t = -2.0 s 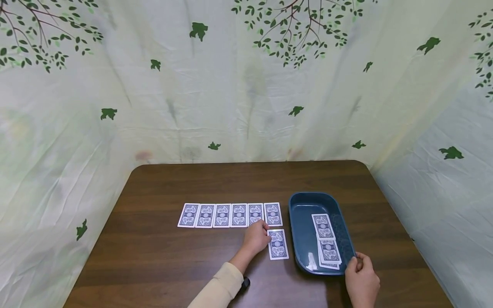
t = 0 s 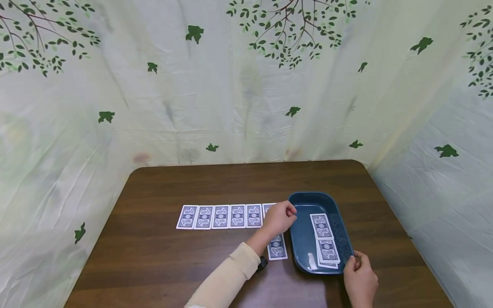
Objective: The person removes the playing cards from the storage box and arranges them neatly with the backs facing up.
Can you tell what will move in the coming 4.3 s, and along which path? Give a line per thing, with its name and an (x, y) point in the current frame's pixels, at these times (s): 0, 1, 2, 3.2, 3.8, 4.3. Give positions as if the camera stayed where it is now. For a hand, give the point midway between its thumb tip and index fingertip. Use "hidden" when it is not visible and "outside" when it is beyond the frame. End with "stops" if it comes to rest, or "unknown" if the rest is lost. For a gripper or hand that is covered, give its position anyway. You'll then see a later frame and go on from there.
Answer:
blue-backed playing card: (322, 227) (322, 227) (322, 225) (321, 221) (316, 224) (310, 224)
left hand: (288, 215) (310, 220) (306, 219) (308, 209) (304, 210) (298, 211)

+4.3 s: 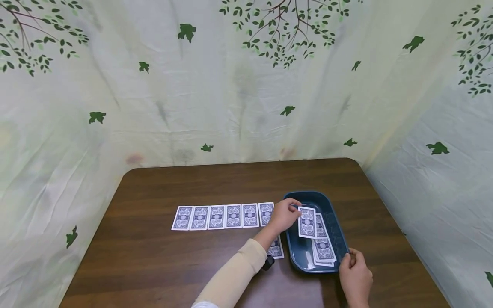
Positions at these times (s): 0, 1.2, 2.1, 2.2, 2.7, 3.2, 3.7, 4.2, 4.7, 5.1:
blue-backed playing card: (307, 222) (288, 236) (261, 243) (260, 244) (253, 247) stops
left hand: (294, 209) (273, 223) (246, 232) (244, 232) stops

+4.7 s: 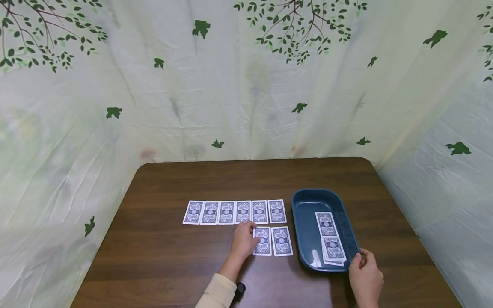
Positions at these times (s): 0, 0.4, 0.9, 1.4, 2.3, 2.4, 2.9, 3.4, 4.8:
blue-backed playing card: (327, 225) (327, 225) (327, 225) (327, 225) (327, 225) (327, 225) (328, 225) (328, 225) (311, 221)
left hand: (250, 233) (251, 231) (265, 218) (284, 210) (314, 213) (315, 214) (315, 218) (315, 221) (301, 205)

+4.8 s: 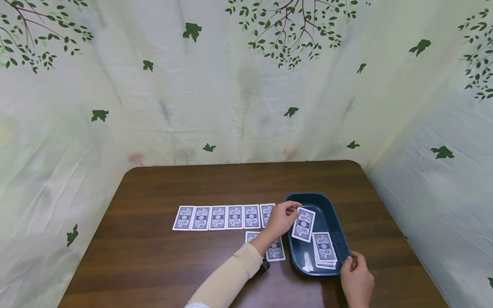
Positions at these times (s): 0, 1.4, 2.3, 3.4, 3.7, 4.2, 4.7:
blue-backed playing card: (303, 225) (235, 247) stops
left hand: (293, 209) (221, 233) (217, 235) (218, 234) (220, 237) (219, 235) (242, 244)

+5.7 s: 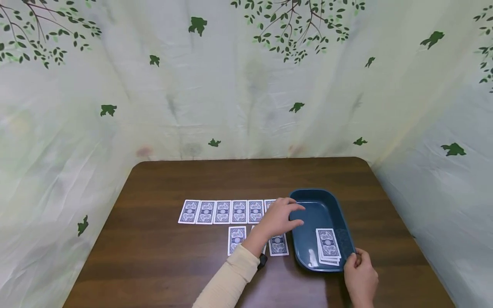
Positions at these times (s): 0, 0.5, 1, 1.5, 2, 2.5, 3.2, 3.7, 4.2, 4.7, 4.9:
blue-backed playing card: (328, 244) (328, 244) (330, 244) (330, 242) (330, 238) (325, 233) (295, 241) (255, 245) (224, 245) (216, 242) (215, 242)
left hand: (296, 215) (319, 223) (315, 233) (315, 236) (317, 226) (316, 218) (284, 223) (243, 229) (210, 231) (203, 228) (205, 229)

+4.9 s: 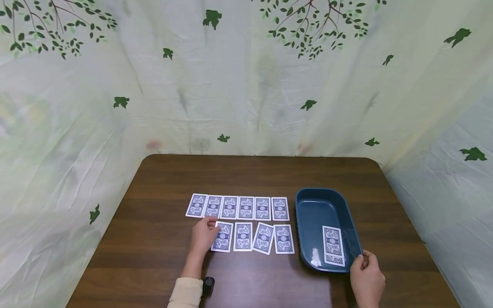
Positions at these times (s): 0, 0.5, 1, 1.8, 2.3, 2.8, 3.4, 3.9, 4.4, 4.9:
left hand: (212, 224) (212, 226) (213, 225) (221, 209) (265, 198) (318, 221) (322, 235) (320, 235) (325, 231) (323, 226)

